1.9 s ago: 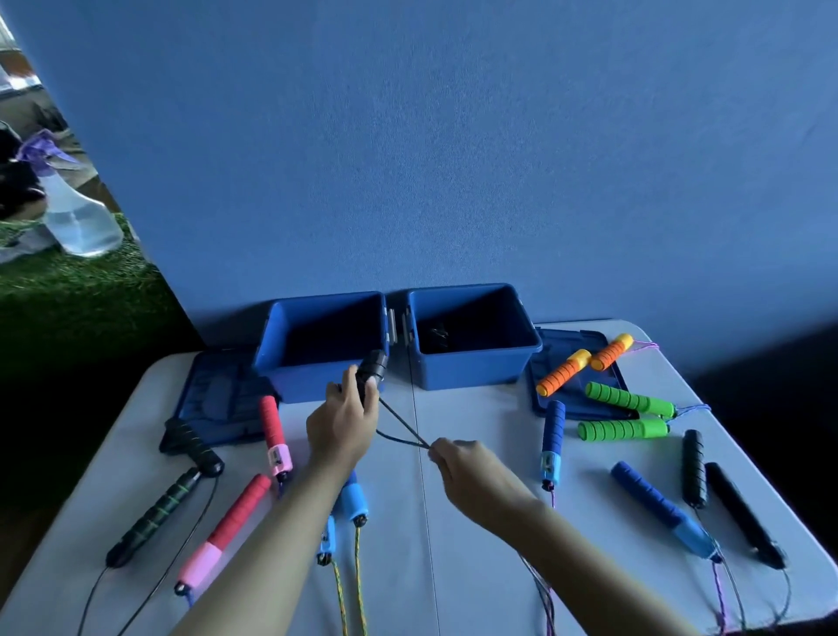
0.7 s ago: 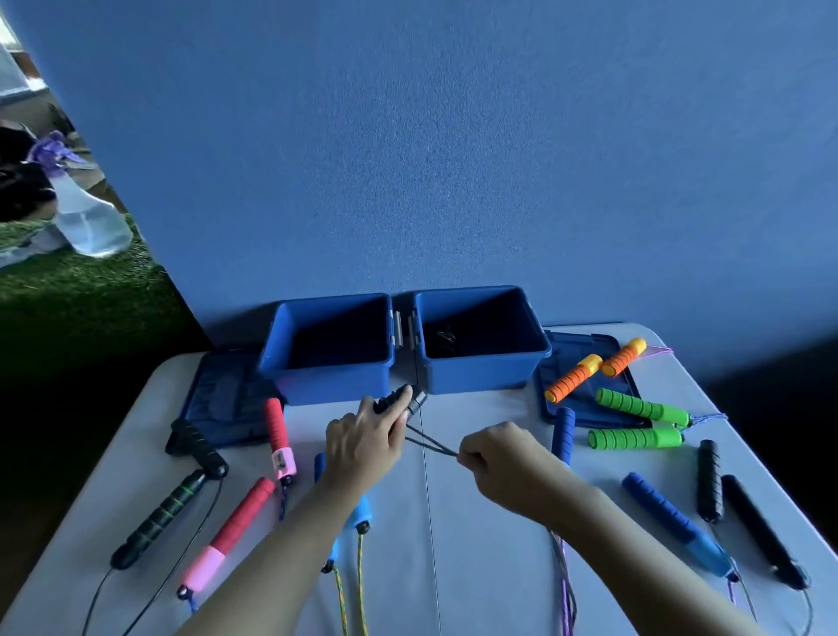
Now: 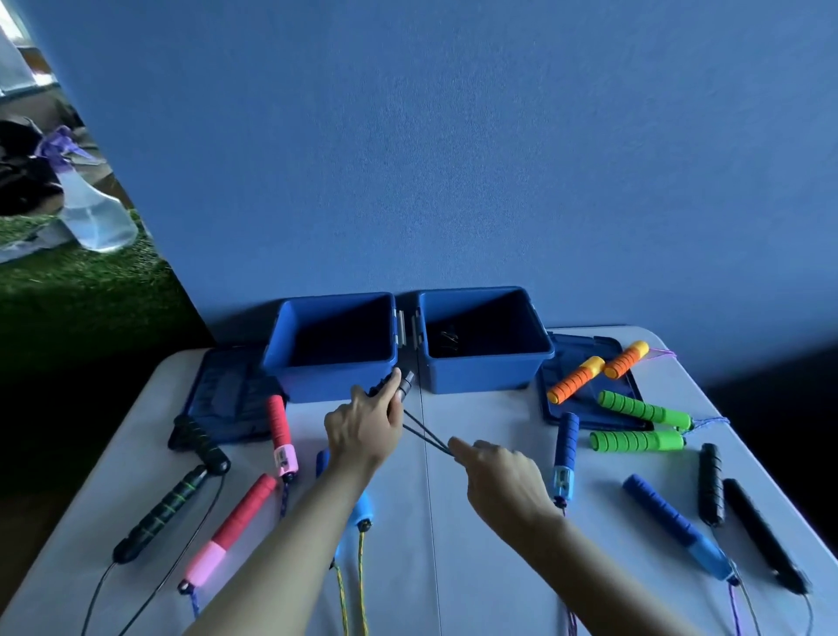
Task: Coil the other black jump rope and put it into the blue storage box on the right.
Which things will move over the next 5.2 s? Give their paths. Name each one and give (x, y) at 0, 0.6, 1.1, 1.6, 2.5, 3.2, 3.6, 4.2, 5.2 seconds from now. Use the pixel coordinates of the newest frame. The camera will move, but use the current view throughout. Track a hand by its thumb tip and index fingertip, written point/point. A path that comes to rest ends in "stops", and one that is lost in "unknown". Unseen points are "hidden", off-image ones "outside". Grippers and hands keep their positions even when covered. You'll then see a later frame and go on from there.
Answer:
black jump rope: (394, 388) (465, 463) (448, 420) (403, 393) (453, 452) (421, 384) (413, 374) (401, 409) (402, 405)
left hand: (398, 397)/(400, 376) (450, 471)/(451, 433) (452, 435)/(444, 394) (412, 397)/(387, 371) (457, 465)/(449, 426) (423, 384)/(410, 360) (416, 371)/(400, 359) (408, 408)/(389, 399) (409, 406)/(392, 389)
right hand: (481, 461)/(458, 453) (473, 395)/(472, 413) (465, 425)/(463, 440) (446, 497)/(441, 518) (454, 417)/(455, 420) (446, 450)/(429, 459) (445, 447)/(447, 461) (469, 501)/(456, 485) (457, 549)/(474, 538)

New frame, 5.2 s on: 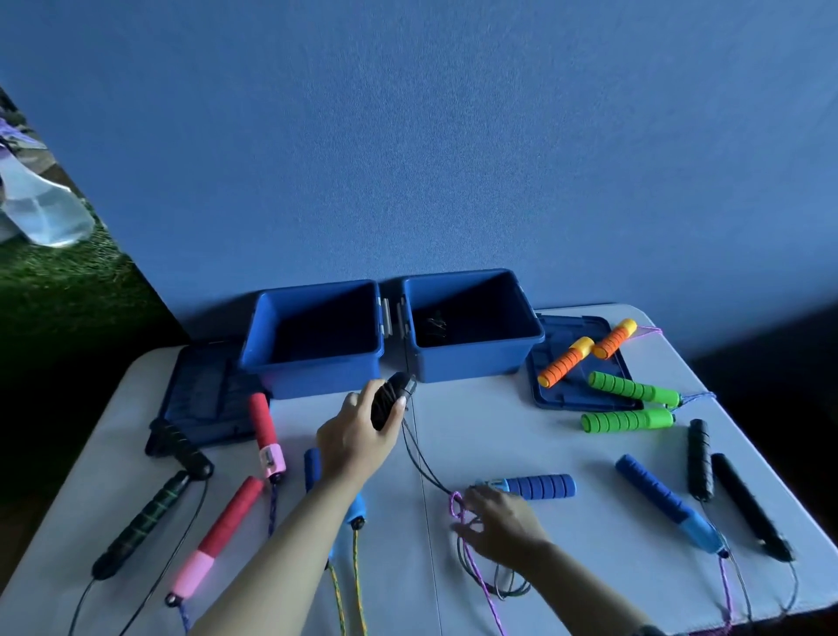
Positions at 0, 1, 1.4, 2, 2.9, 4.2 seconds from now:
black jump rope: (392, 400) (409, 401) (407, 417) (394, 432) (389, 434) (340, 428)
blue jump rope with purple cord: (526, 488) (514, 467) (505, 471) (511, 461) (592, 532) (592, 532)
left hand: (398, 402)/(380, 384) (417, 402)/(399, 390) (414, 419)/(394, 413) (401, 439)/(386, 425) (394, 442)/(377, 435) (344, 428)/(323, 432)
right hand: (453, 542)/(469, 529) (532, 523)/(524, 494) (513, 539)/(511, 504) (507, 424)/(514, 453) (447, 466)/(447, 447) (563, 478)/(579, 481)

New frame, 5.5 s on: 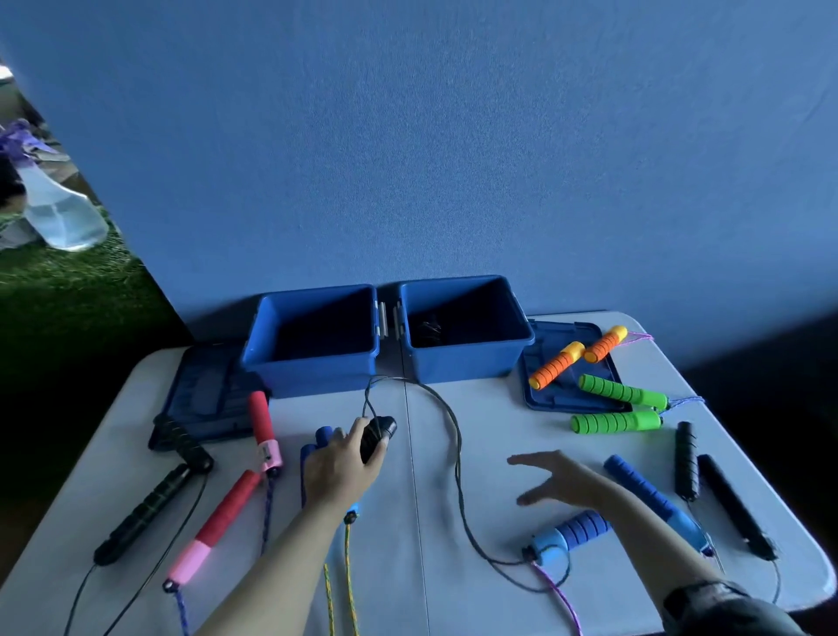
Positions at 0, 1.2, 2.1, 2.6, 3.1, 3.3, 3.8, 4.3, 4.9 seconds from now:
black jump rope: (376, 437) (407, 385) (402, 433) (425, 457) (422, 451) (426, 438) (371, 369) (414, 441) (432, 447)
left hand: (385, 444)/(366, 443) (409, 392)/(397, 367) (403, 451)/(403, 395) (420, 480)/(430, 422) (413, 472)/(421, 423) (419, 459)/(412, 419) (375, 375)/(353, 375) (404, 442)/(405, 426) (419, 462)/(437, 424)
right hand: (516, 516)/(503, 465) (411, 427)/(409, 448) (427, 409)/(429, 422) (432, 430)/(439, 430) (446, 405)/(427, 385) (451, 401)/(431, 374) (403, 466)/(407, 471) (426, 414)/(423, 416) (447, 416)/(446, 430)

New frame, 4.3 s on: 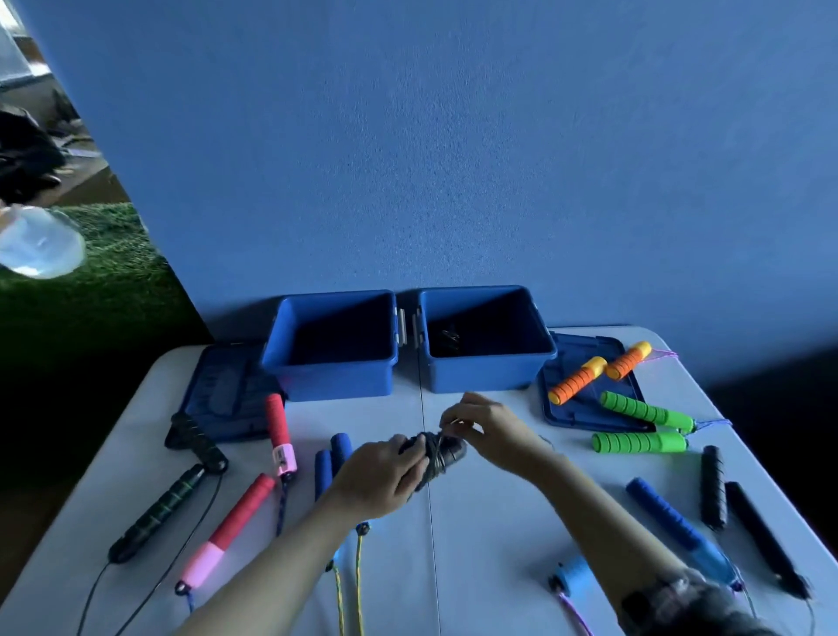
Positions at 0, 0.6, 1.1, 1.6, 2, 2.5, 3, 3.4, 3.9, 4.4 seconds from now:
black jump rope: (433, 455) (453, 462) (407, 418) (411, 446) (432, 480) (465, 493) (459, 489) (439, 453) (440, 462) (443, 454)
left hand: (424, 455)/(424, 439) (439, 478)/(459, 440) (406, 429)/(392, 403) (408, 468)/(396, 439) (430, 500)/(427, 455) (474, 531)/(461, 466) (465, 516)/(458, 454) (453, 473)/(435, 432) (451, 446)/(432, 428) (454, 428)/(433, 415)
right hand: (447, 428)/(444, 429) (468, 430)/(466, 445) (445, 472)/(448, 484) (458, 490)/(467, 509) (450, 439)/(459, 456) (454, 422)/(455, 436) (477, 445)/(500, 465) (476, 455)/(464, 459) (468, 450)/(454, 443) (450, 456)/(453, 411)

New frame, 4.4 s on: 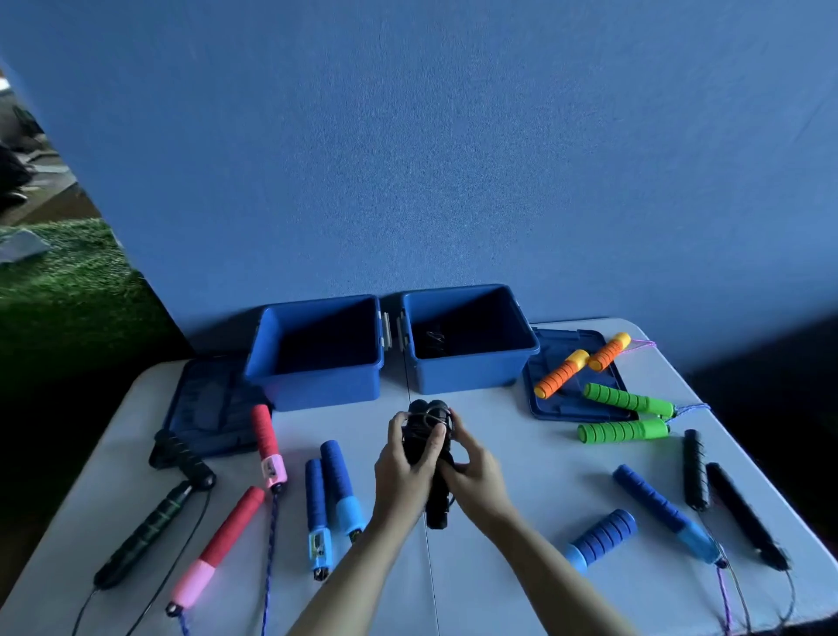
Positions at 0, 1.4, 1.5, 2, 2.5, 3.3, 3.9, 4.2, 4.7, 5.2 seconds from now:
black jump rope: (432, 454) (438, 450) (437, 452) (433, 444) (436, 448) (430, 438) (431, 444) (431, 431) (434, 417) (449, 387)
left hand: (441, 427)/(420, 416) (432, 444)/(432, 411) (434, 448)/(434, 414) (434, 437)/(420, 404) (448, 453)/(436, 416) (423, 425)/(417, 400) (423, 413)/(413, 411) (418, 404)/(415, 402) (423, 406)/(420, 393) (454, 373)/(440, 367)
right hand: (439, 455)/(440, 410) (456, 415)/(447, 392) (455, 417)/(449, 405) (456, 420)/(457, 422) (458, 416)/(451, 413) (452, 430)/(453, 451) (447, 447)/(439, 445) (421, 484)/(435, 410) (432, 480)/(446, 405) (451, 426)/(456, 380)

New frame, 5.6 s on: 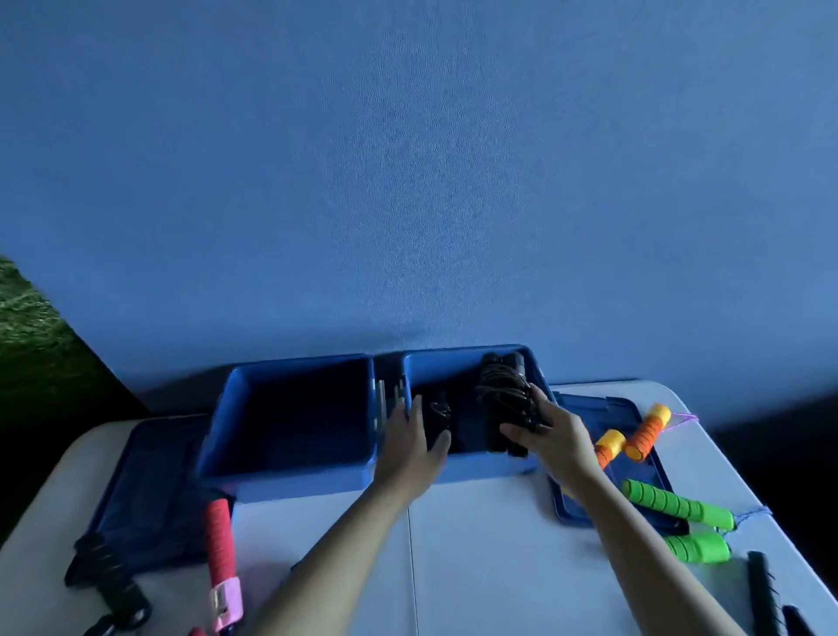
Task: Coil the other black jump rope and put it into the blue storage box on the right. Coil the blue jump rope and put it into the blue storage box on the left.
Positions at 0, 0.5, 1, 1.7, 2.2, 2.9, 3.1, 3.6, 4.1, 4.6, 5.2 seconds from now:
black jump rope: (505, 400) (473, 407) (487, 424) stops
left hand: (447, 427)/(415, 392) (432, 435)/(405, 402) (435, 429)/(404, 396) outside/(564, 575) outside outside outside outside outside outside outside
right hand: (503, 430)/(515, 387) (477, 441)/(483, 420) (489, 432)/(507, 425) outside/(718, 623) outside outside outside outside outside outside (545, 600)/(542, 595)

